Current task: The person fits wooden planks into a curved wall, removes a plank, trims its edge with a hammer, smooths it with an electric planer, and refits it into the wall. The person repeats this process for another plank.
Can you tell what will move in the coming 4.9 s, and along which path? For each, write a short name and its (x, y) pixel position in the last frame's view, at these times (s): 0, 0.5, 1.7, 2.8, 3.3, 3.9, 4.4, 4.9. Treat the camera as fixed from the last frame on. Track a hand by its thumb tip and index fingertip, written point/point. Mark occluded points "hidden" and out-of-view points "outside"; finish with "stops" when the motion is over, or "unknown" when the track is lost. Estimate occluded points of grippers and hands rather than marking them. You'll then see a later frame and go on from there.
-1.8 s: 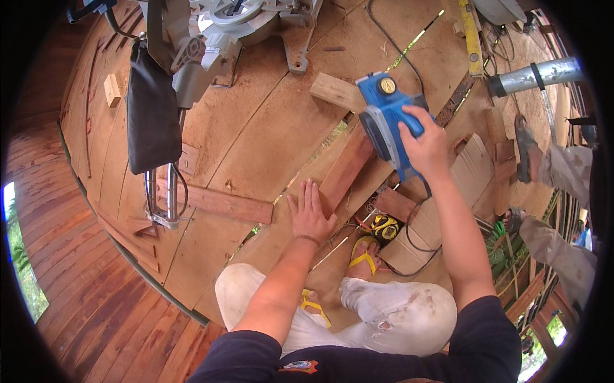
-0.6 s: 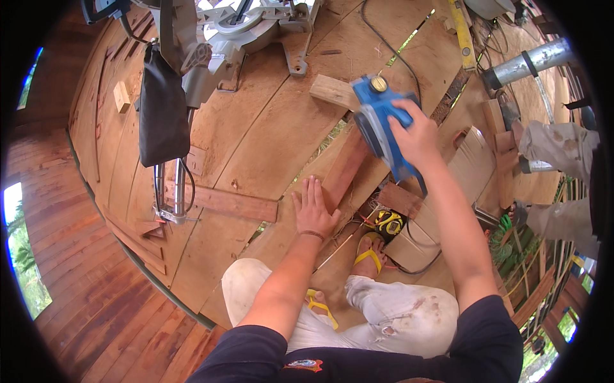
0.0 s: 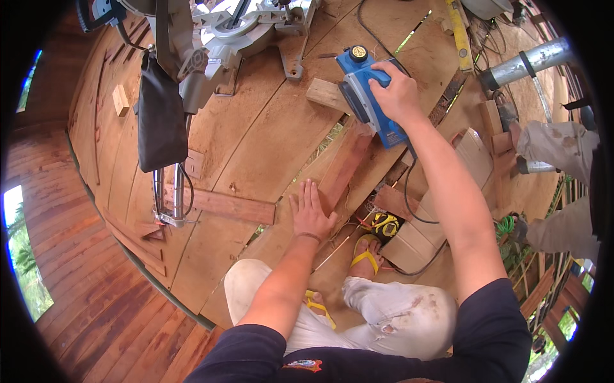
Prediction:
blue electric planer: (372, 96) (384, 110) (435, 126) (352, 157) (352, 148) (337, 294) hidden hidden
light brown wooden plank: (353, 150) (352, 152) (356, 141) (270, 104) (252, 91) hidden hidden hidden
left hand: (333, 213)/(312, 182) (335, 214)/(312, 184) (331, 210)/(313, 182) (264, 204)/(258, 184) (244, 221)/(251, 215) unknown
right hand: (375, 81)/(378, 69) (390, 102)/(392, 90) (461, 119)/(462, 108) (358, 143)/(366, 128) (340, 144)/(356, 124) outside/(374, 324) unknown

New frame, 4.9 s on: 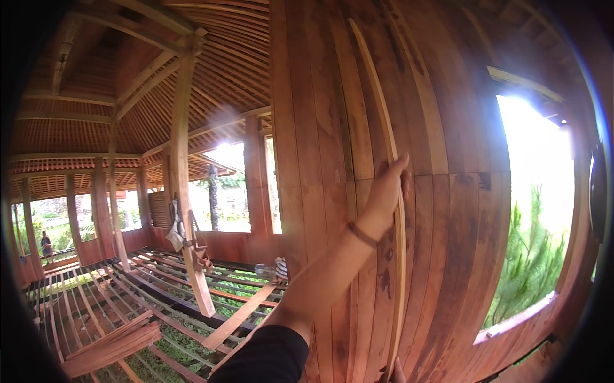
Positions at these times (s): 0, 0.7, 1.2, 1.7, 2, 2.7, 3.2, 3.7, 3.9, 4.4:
light brown wooden plank: (382, 107) (357, 95) (349, 95) (351, 97) (352, 95) (355, 112) (351, 97) stops
left hand: (405, 156)/(406, 174) (350, 166)/(333, 151) (332, 192)/(319, 167) (338, 194)/(323, 168) (343, 192)/(326, 168) (343, 195)/(327, 170) (341, 196)/(326, 170) (344, 194)/(328, 169) (346, 194)/(330, 169) (349, 195)/(333, 170)
right hand: (375, 375)/(392, 353) (356, 152)/(364, 138) (335, 145)/(344, 131) (339, 143)/(343, 132) (344, 144)/(348, 135) (345, 141)/(348, 129) (339, 128)/(339, 118) (341, 127)/(342, 118) (339, 128)/(344, 115) (339, 130)/(345, 113)

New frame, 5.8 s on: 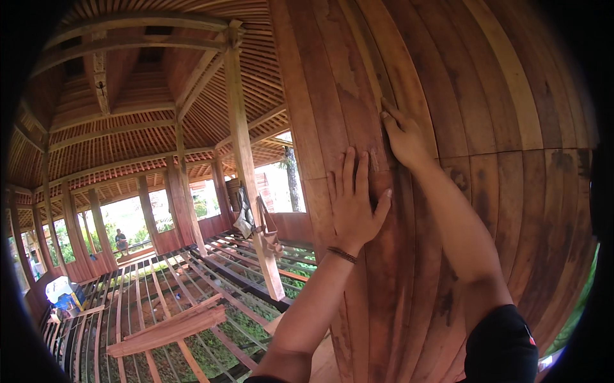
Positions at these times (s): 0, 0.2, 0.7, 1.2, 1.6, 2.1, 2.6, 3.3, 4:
light brown wooden plank: (370, 65) (371, 73) (361, 61) (360, 70) (358, 73) (358, 69) (357, 74) (359, 73) (361, 48)
right hand: (385, 113)/(385, 97) (389, 137)/(382, 105) (391, 168)/(389, 147) (384, 170)/(380, 155) (385, 173)/(380, 153) (386, 186)/(379, 165) (381, 190)/(380, 163) (378, 185)/(378, 156) (385, 156)/(384, 127)

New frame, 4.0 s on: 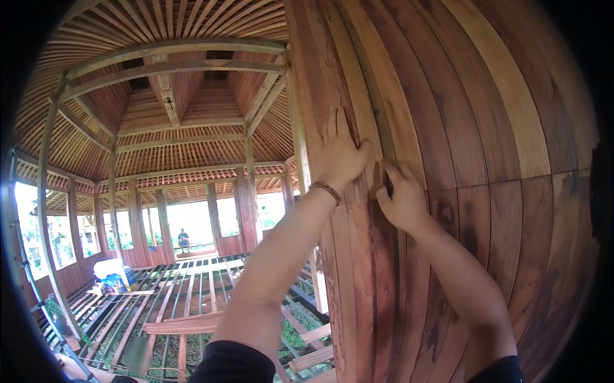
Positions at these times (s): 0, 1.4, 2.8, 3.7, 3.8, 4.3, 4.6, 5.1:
light brown wooden plank: (356, 86) (368, 71) (354, 76) (349, 81) (351, 79) (351, 80) (351, 81) (356, 89)
left hand: (363, 142)/(337, 109) (381, 130)/(356, 101) (363, 142)/(345, 111) (342, 143)/(329, 116) (341, 143)/(329, 115) (342, 147)/(328, 116) (352, 163)/(333, 126) (367, 165)/(346, 131)
right hand: (383, 187)/(385, 159) (378, 99)/(385, 87) (360, 118)/(369, 102) (350, 127)/(357, 110) (350, 127)/(357, 110) (350, 124)/(358, 105) (352, 122)/(358, 106) (361, 122)/(368, 105)

